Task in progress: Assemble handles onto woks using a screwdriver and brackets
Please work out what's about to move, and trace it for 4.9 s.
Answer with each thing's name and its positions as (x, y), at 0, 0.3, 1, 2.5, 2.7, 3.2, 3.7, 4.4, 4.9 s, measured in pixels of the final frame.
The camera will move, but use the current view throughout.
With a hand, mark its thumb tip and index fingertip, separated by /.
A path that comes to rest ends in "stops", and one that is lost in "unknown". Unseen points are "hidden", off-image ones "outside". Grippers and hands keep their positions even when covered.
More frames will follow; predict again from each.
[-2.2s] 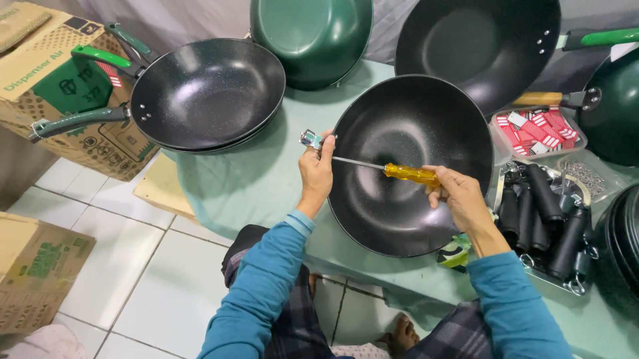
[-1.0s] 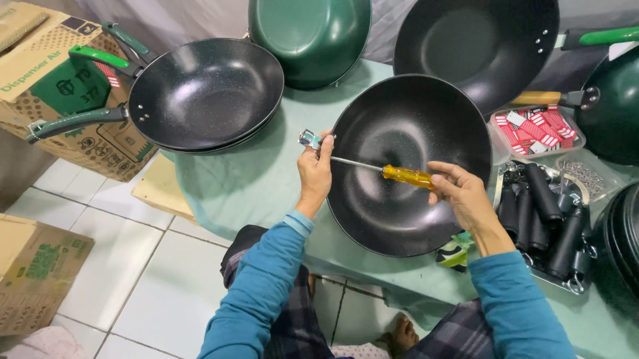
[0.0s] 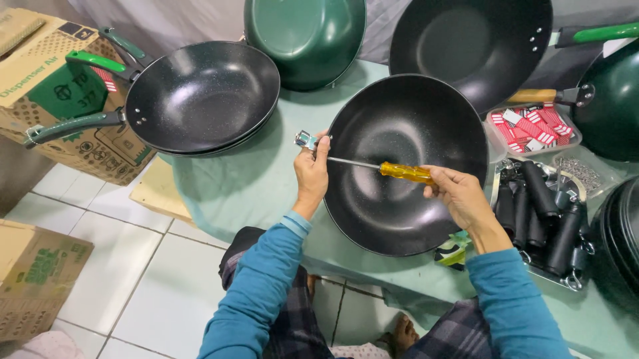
right hand: (431, 170)/(422, 165) (429, 175)/(425, 159) (423, 180)/(417, 171) (430, 170)/(419, 165) (426, 179)/(420, 164) (430, 170)/(419, 164) (429, 173)/(424, 159) (424, 180)/(419, 167) (425, 183)/(419, 170)

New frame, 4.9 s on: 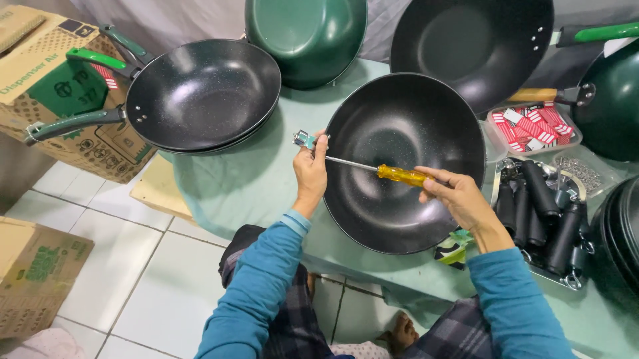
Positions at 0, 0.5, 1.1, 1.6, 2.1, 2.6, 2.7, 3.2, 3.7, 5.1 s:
black wok with metal bracket: (404, 164) (405, 164) (405, 163) (404, 163) (404, 162) (402, 162) (402, 162) (399, 161) (386, 161) (371, 163)
yellow-handled screwdriver: (381, 171) (383, 169) (382, 171) (381, 171) (381, 169) (378, 171) (377, 171) (375, 172) (364, 173) (436, 164)
left hand: (325, 138)/(326, 132) (326, 138)/(327, 132) (325, 138)/(327, 132) (322, 138)/(324, 133) (322, 138)/(323, 133) (320, 137)/(321, 132) (320, 137)/(321, 133) (318, 138)/(319, 133) (304, 141)/(304, 141) (424, 182)/(431, 170)
right hand: (425, 183)/(420, 170) (428, 176)/(420, 166) (424, 176)/(418, 169) (426, 172)/(416, 171) (427, 166)/(415, 168) (422, 176)/(412, 177) (420, 175)/(411, 180) (414, 175)/(405, 179) (403, 173)/(394, 172) (484, 164)/(480, 159)

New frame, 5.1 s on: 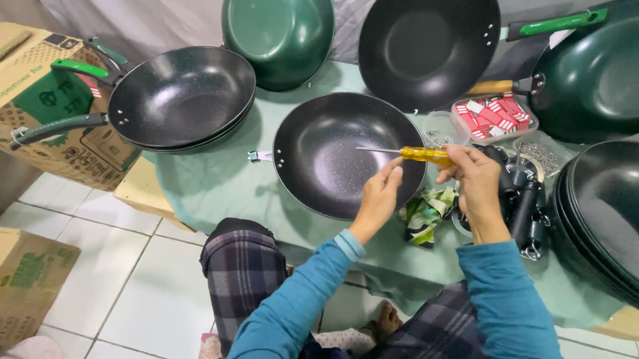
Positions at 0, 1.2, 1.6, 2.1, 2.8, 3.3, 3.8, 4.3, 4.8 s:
yellow-handled screwdriver: (407, 153) (426, 186) hidden hidden hidden hidden hidden hidden hidden
left hand: (396, 169)/(402, 158) (413, 214)/(417, 202) (411, 209)/(410, 211) (406, 210)/(397, 205) (379, 209)/(380, 221) (352, 204)/(342, 208) (299, 180)/(298, 183) (329, 193)/(297, 191) (305, 179)/(280, 178)
right hand: (450, 149)/(447, 145) (415, 213)/(421, 199) (411, 221)/(418, 214) (414, 209)/(419, 206) (426, 186)/(415, 183) (391, 218)/(389, 212) (393, 215)/(394, 200) (360, 211)/(359, 209) (416, 183)/(401, 174)

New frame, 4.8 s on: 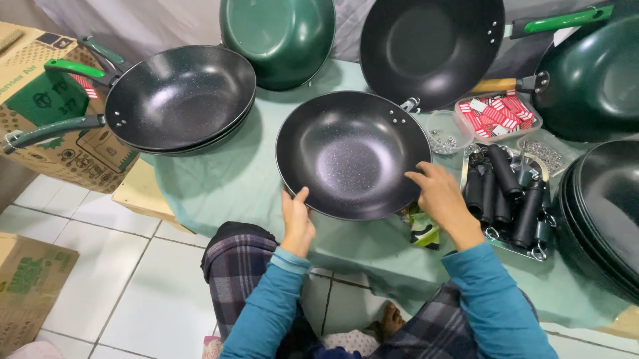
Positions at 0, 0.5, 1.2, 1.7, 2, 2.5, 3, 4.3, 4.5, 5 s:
black wok with metal bracket: (353, 156) (351, 152) (348, 150) (346, 147) (346, 147) (346, 147) (346, 147) (351, 148) (350, 148) (350, 135)
black wok handle: hidden hidden hidden hidden hidden (482, 186) (504, 167) (478, 155) (480, 157) (507, 145)
left hand: (310, 182)/(283, 181) (312, 181)/(282, 182) (335, 189)/(323, 193) (439, 197)/(443, 191) (457, 185)/(460, 182) (465, 183)/(465, 185) (466, 173)/(459, 177) (421, 203)/(407, 178) (403, 199)/(402, 191) (403, 168)/(406, 154)
right hand: (424, 185)/(409, 177) (404, 210)/(400, 201) (393, 197)/(388, 193) (468, 192)/(472, 185) (459, 196)/(467, 183) (485, 187)/(488, 180) (537, 172)/(535, 165) (501, 146)/(494, 156) (503, 146)/(503, 154) (535, 139)/(542, 149)

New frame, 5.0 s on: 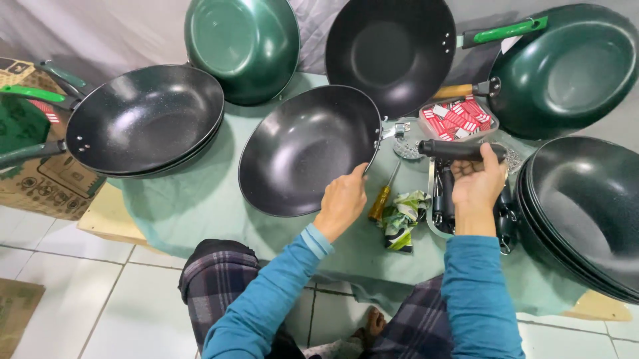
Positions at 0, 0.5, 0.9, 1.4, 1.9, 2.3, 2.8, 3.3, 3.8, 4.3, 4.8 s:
black wok handle: (461, 151) (451, 135) (459, 133) (467, 134) (466, 135) (465, 136) (457, 135) (457, 137) (457, 136) (448, 137) (448, 137)
left hand: (363, 180)/(366, 166) (353, 186)/(359, 170) (353, 190)/(361, 172) (356, 194)/(361, 174) (356, 194)/(360, 175) (355, 195)/(360, 176) (354, 195)/(359, 175) (352, 194)/(361, 175) (353, 195)/(360, 176) stops
right hand: (485, 144)/(493, 153) (483, 128)/(490, 134) (487, 124)/(511, 121) (488, 129)/(526, 120) (487, 131)/(526, 122) (489, 129)/(523, 122) (464, 129)/(499, 118) (436, 134)/(430, 132) (434, 134)/(431, 130) (414, 137)/(410, 135) (414, 137)/(407, 135)

